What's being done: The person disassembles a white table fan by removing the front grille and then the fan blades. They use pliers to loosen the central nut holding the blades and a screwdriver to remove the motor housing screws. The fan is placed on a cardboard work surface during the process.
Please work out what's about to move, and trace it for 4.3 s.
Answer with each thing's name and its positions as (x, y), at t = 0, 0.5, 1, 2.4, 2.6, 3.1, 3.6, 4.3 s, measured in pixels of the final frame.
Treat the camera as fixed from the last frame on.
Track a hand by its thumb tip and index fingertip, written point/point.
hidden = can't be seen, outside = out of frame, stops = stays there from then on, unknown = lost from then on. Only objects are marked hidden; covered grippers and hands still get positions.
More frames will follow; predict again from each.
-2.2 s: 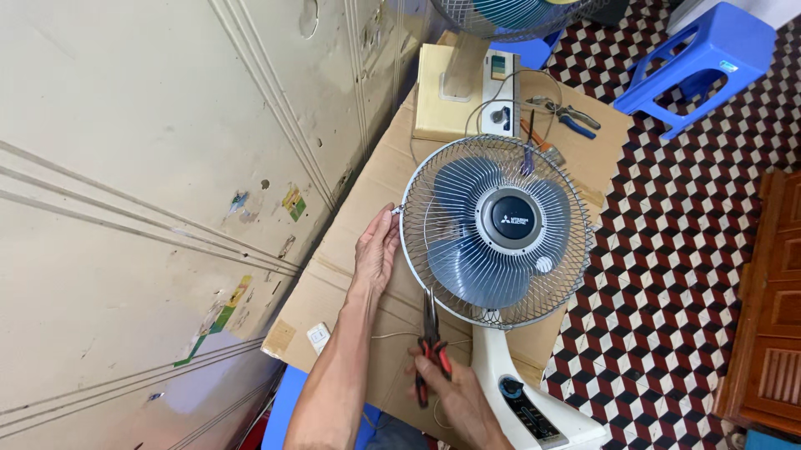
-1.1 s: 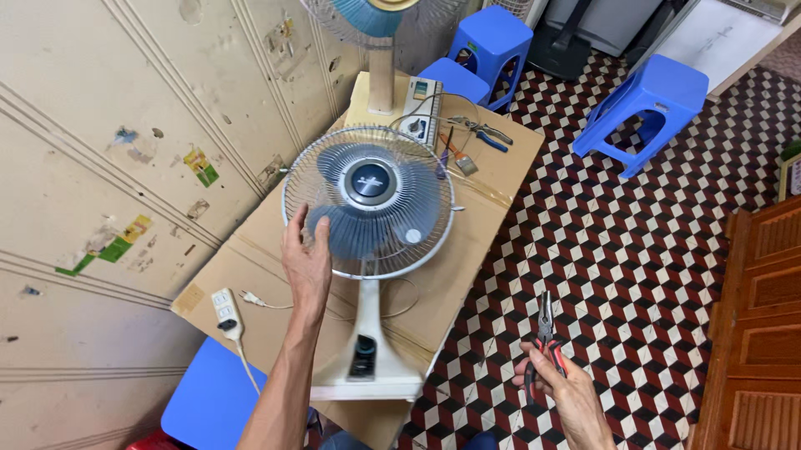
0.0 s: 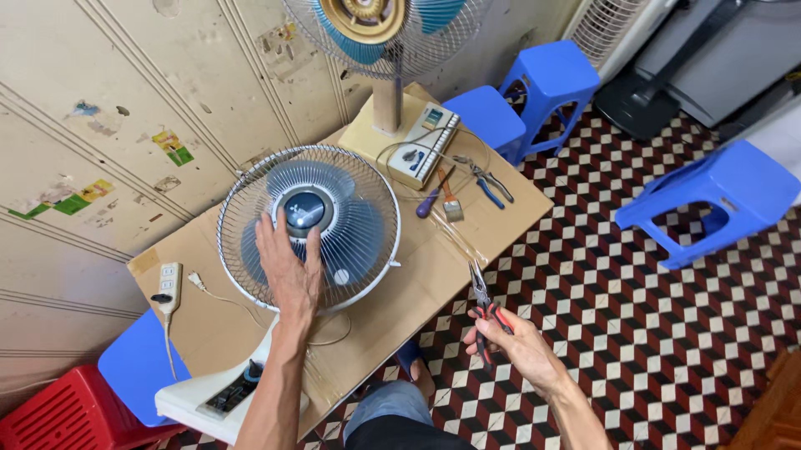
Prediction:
white table fan: (278, 300) (287, 245) (296, 220) (276, 249) (274, 315) (289, 335) (241, 292) (263, 298)
round wire front grille: (304, 211) (311, 142) (324, 113) (308, 153) (307, 231) (326, 250) (314, 239) (326, 240)
red-handled needle-nose pliers: (484, 309) (408, 177) (373, 174) (382, 190) (388, 201) (406, 209) (423, 268) (441, 243)
blue fan blades: (310, 229) (314, 165) (327, 133) (316, 161) (315, 230) (330, 251) (317, 252) (332, 252)
left hand: (314, 233)/(276, 211) (324, 207)/(292, 196) (319, 216)/(288, 206) (297, 273)/(271, 287) (282, 347)/(304, 345) (275, 349)/(300, 328) (236, 288)/(264, 296) (407, 310)/(408, 307)
right hand: (481, 319)/(469, 318) (409, 195)/(405, 200) (373, 191)/(371, 203) (380, 194)/(380, 208) (390, 203)/(389, 215) (412, 199)/(409, 215) (436, 261)/(429, 278) (446, 253)/(437, 257)

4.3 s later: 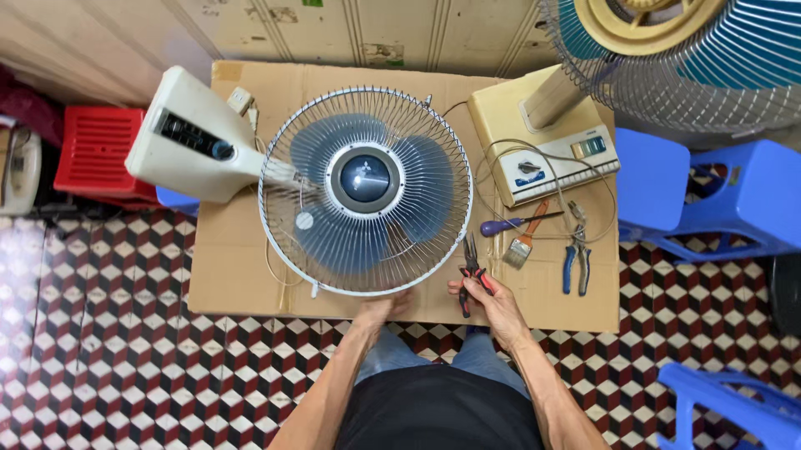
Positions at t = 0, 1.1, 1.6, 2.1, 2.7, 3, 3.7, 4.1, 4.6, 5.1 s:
round wire front grille: (364, 179) (364, 179) (369, 180) (357, 176) (369, 178) (365, 177) (366, 177) (356, 172) (349, 169) (283, 163)
red-handled needle-nose pliers: (472, 271) (479, 206) (485, 207) (496, 220) (499, 254) (523, 265) (511, 279) stops
left hand: (396, 282)/(401, 279) (436, 247)/(440, 234) (441, 237)/(430, 231) (430, 229)/(429, 230) (437, 226)/(438, 224) (437, 226)/(438, 220) (314, 284)/(305, 278) (252, 170)/(250, 162) (269, 153)/(260, 146) (92, 172)/(80, 128)
right hand: (469, 279)/(459, 271) (490, 190)/(477, 180) (488, 190)/(484, 179) (497, 213)/(503, 202) (512, 271)/(517, 245) (532, 272)/(532, 258) (473, 223)/(471, 205) (460, 215)/(469, 204) (438, 211)/(459, 204) (450, 158)/(452, 136)

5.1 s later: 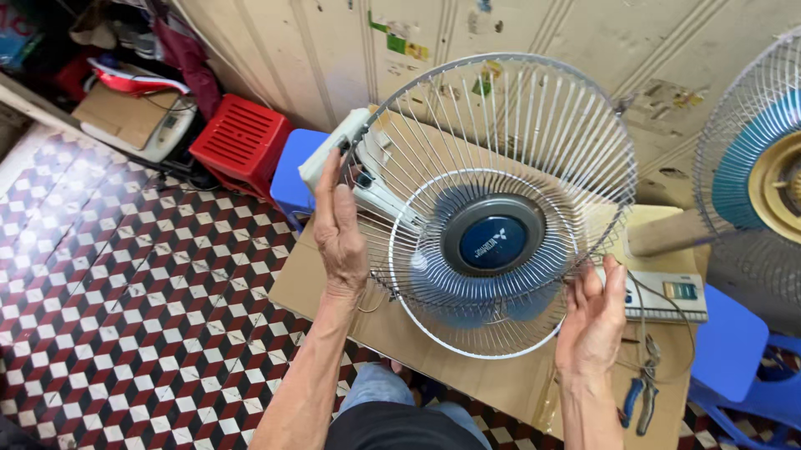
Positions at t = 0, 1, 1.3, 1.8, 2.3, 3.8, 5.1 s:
round wire front grille: (493, 234) (211, 191) (201, 150) (294, 167) (326, 183) (297, 147) (297, 147)
blue fan blades: (486, 260) (486, 260) (486, 260) (486, 260) (486, 260) (474, 241) (472, 236)
left hand: (338, 191)/(332, 153) (92, 262)/(111, 244) (173, 196)/(159, 189) (265, 203)/(260, 197) (295, 222)/(295, 219) (460, 266)/(453, 232) (441, 241)/(491, 186)
right hand: (623, 271)/(604, 247) (299, 85)/(316, 60) (274, 195)/(276, 193) (306, 288)/(308, 291) (300, 259)/(301, 266) (469, 236)/(484, 223) (467, 236)/(482, 232)

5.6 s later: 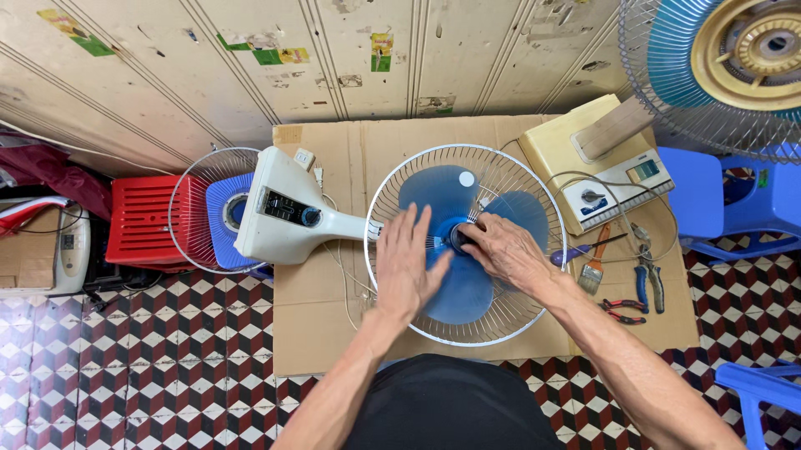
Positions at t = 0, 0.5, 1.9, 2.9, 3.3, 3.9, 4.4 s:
black blade spinner nut: (463, 236) (465, 236) (486, 241) (321, 261) (217, 261) (243, 211) (218, 189)
left hand: (453, 260)/(425, 207) (447, 256)/(430, 195) (433, 262)/(419, 218) (352, 278)/(335, 237) (249, 262)/(225, 256) (260, 226)/(251, 222) (275, 278)/(294, 291)
right hand: (465, 248)/(466, 226) (466, 244)/(474, 231) (511, 244)/(484, 241) (375, 265)/(357, 262) (287, 333)/(286, 337) (309, 333)/(313, 332) (320, 307)/(325, 309)

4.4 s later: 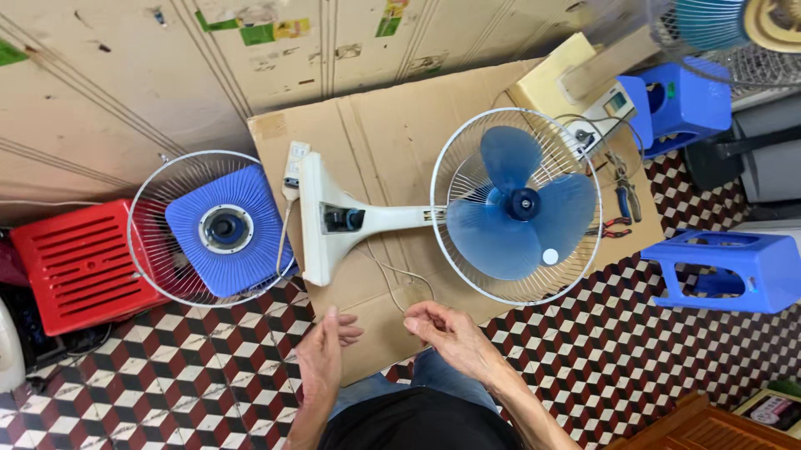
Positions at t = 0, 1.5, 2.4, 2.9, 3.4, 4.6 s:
red-handled needle-nose pliers: (608, 229) (607, 234) (654, 235) (567, 250) (555, 247) (558, 244)
left hand: (332, 309)/(350, 315) (536, 232)/(507, 203) (534, 233)/(510, 205) (525, 237)/(505, 205) (526, 238)/(505, 204) (518, 241)/(502, 201)
right hand: (412, 325)/(408, 323) (606, 241)/(602, 226) (646, 230)/(623, 220) (565, 250)/(549, 270) (551, 244)/(541, 265) (546, 250)/(549, 261)

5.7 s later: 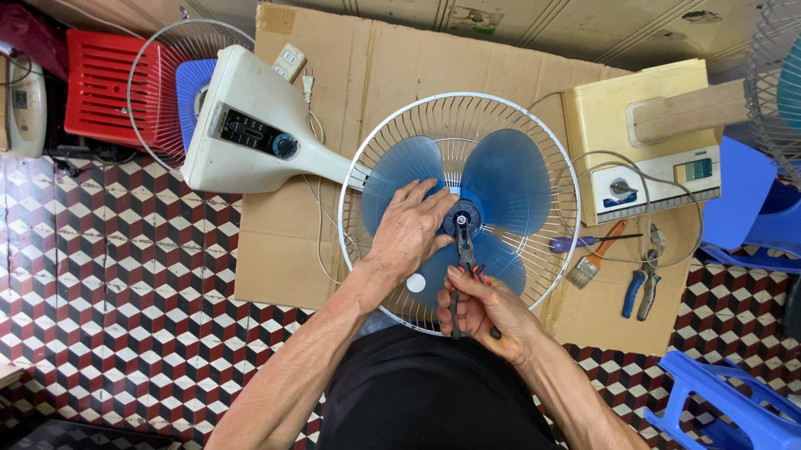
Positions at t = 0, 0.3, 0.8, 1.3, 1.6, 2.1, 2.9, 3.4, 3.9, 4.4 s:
red-handled needle-nose pliers: (467, 270) (479, 272) (478, 267) (477, 267) (478, 267) (481, 266) (495, 256) (493, 230) (489, 241) (485, 242)
blue fan blades: (461, 219) (457, 225) (460, 222) (461, 220) (460, 222) (455, 226) stops
left hand: (445, 243)/(452, 195) (441, 248)/(454, 200) (443, 242)/(457, 197) (443, 242)/(458, 197) (441, 244)/(457, 199) (434, 243)/(459, 202) (458, 257)/(463, 212) (465, 246)/(464, 219) (464, 252)/(464, 217) (458, 244)/(462, 220)
right hand: (455, 270)/(450, 285) (471, 272)/(462, 286) (474, 267)/(452, 284) (476, 264)/(456, 279) (472, 256)/(469, 281) (471, 261)/(476, 287) (497, 258)/(491, 274) (490, 241)/(503, 215) (532, 216)/(515, 201) (552, 230)/(527, 204)

